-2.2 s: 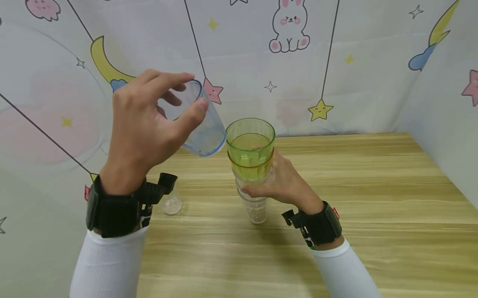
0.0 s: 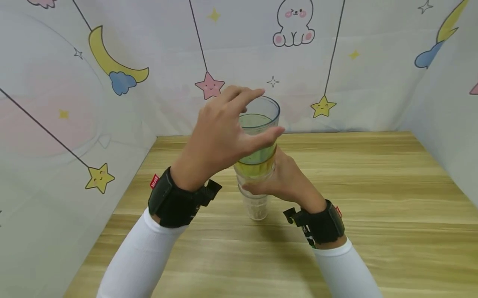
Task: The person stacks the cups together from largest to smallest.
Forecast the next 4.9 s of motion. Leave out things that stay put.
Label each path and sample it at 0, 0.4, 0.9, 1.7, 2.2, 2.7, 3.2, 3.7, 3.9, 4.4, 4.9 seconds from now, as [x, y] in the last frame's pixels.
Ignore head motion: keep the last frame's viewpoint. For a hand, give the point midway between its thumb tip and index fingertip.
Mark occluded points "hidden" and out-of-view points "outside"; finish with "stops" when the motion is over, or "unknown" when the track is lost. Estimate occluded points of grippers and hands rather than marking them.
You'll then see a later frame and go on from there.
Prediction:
left hand: [268, 113] [252, 111] [246, 134] [237, 162] [222, 159] [211, 158] [204, 162] [192, 165] [189, 167] [185, 172] [181, 173]

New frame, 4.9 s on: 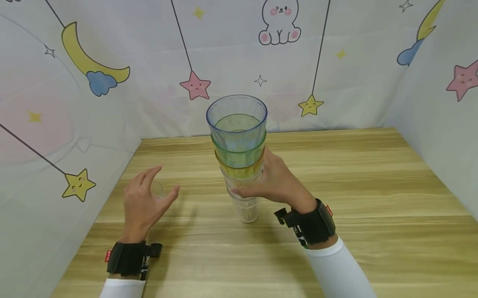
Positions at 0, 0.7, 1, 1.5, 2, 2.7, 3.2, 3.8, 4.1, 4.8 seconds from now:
small clear cup: [153, 196] [153, 196] [155, 197] [155, 198] [159, 195] [168, 185] [171, 181] [176, 176] [177, 172] [188, 156]
left hand: [167, 177] [163, 181] [161, 184] [161, 185] [163, 181] [172, 171] [175, 165] [181, 158] [181, 153] [182, 131]

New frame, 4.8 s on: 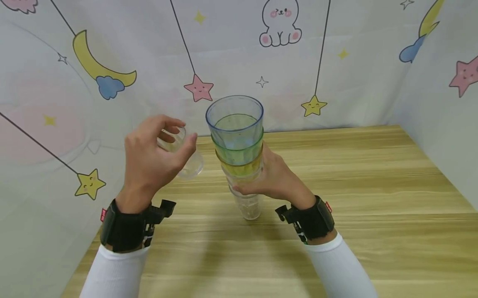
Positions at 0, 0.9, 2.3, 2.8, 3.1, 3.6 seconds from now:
small clear cup: [182, 152] [182, 133] [185, 96] [199, 87] [204, 84] [226, 96]
left hand: [185, 132] [185, 108] [184, 61] [200, 52] [205, 50] [232, 68]

